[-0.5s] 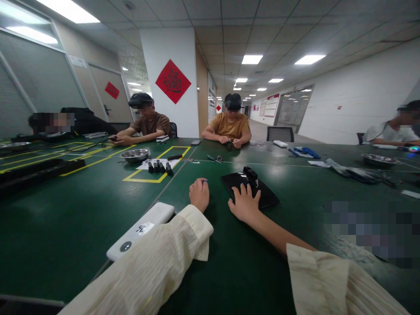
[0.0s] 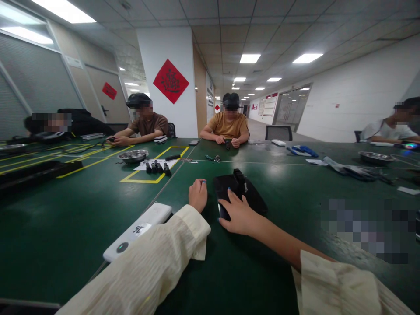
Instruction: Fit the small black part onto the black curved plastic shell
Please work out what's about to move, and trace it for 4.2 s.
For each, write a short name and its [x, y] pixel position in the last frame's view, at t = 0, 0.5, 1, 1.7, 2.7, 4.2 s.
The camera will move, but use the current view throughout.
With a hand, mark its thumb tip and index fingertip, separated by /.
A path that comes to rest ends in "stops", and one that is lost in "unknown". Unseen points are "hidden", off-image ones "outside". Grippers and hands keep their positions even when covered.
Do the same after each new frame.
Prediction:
black curved plastic shell: [240, 195] [229, 197] [229, 201] [232, 206] [237, 206] [304, 184]
small black plastic part: [240, 179] [231, 180] [231, 186] [235, 187] [237, 185] [306, 173]
left hand: [203, 183]/[207, 182] [201, 182]/[205, 182] [200, 182]/[204, 182] [198, 181]/[203, 182] [194, 182]/[197, 181] [196, 182]/[201, 182]
right hand: [220, 221]/[219, 199] [217, 217]/[214, 199] [212, 228]/[215, 208] [226, 230]/[220, 212] [207, 218]/[216, 199] [282, 184]/[280, 178]

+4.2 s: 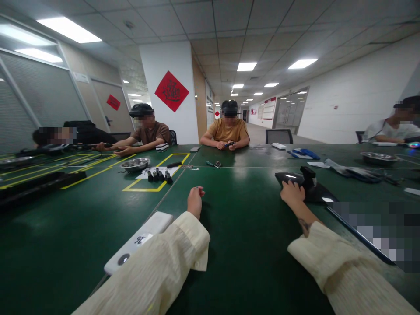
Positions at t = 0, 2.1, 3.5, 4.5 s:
black curved plastic shell: [306, 188] [326, 190] [327, 191] [305, 169]
small black plastic part: [308, 177] [300, 159] [214, 204] [214, 204]
right hand: [284, 189]/[282, 182] [302, 168]/[294, 162] [296, 177]/[312, 170] [280, 171]/[301, 160]

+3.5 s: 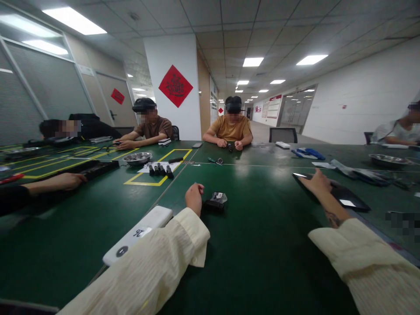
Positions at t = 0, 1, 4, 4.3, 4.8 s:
black curved plastic shell: [331, 192] [310, 169] [252, 219] stops
right hand: [299, 176]/[317, 170] [283, 170]/[306, 159] unknown

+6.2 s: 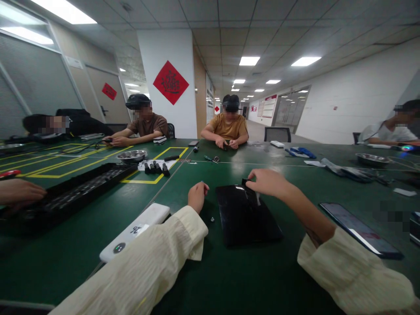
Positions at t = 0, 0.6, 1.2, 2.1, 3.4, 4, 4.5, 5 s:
black curved plastic shell: [246, 214] [246, 214] [246, 214] [249, 196] [240, 201] [241, 200] [241, 200] [236, 202]
small black plastic part: [250, 186] [250, 185] [246, 188] hidden hidden hidden hidden [253, 201]
small silver screw: [213, 220] [213, 220] hidden hidden [224, 195] hidden hidden hidden
left hand: [204, 184]/[208, 191] [213, 206]/[206, 209] [212, 221]/[205, 213] [224, 195]/[219, 207] [225, 196]/[226, 203] [213, 183]/[214, 191] [219, 186]/[216, 195] [224, 196]/[227, 197]
right hand: [248, 184]/[250, 183] [248, 180]/[244, 171] [243, 192]/[241, 183] [261, 191]/[253, 184] [251, 196]/[243, 189] stops

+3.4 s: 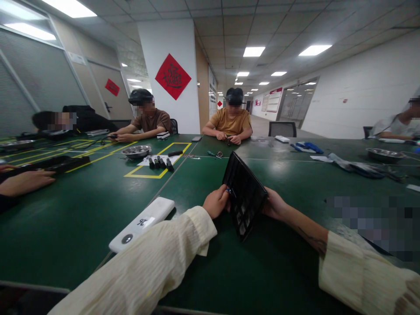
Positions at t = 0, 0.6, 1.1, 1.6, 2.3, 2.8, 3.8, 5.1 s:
black curved plastic shell: [244, 195] [244, 195] [244, 195] [239, 196] [235, 197] stops
left hand: [229, 191]/[230, 197] [217, 177]/[218, 186] [222, 180]/[220, 189] [227, 190]/[231, 192] [228, 193]/[226, 188] [229, 191]/[226, 198] [229, 190]/[223, 203] [228, 191]/[226, 199]

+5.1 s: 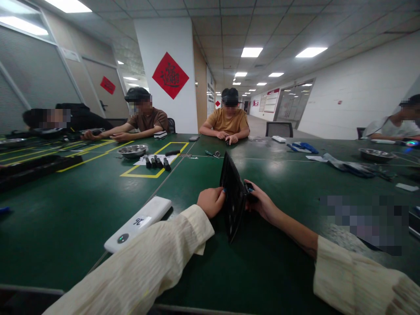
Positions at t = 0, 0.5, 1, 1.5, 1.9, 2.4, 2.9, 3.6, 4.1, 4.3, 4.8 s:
left hand: [225, 191]/[223, 199] [226, 189]/[222, 204] [226, 188]/[225, 199] [225, 190]/[224, 199] [226, 189]/[224, 200] [225, 188]/[225, 196] [225, 190]/[224, 196] [224, 190]/[225, 193] [223, 191]/[225, 190] [223, 189]/[225, 190] [225, 188]/[225, 198]

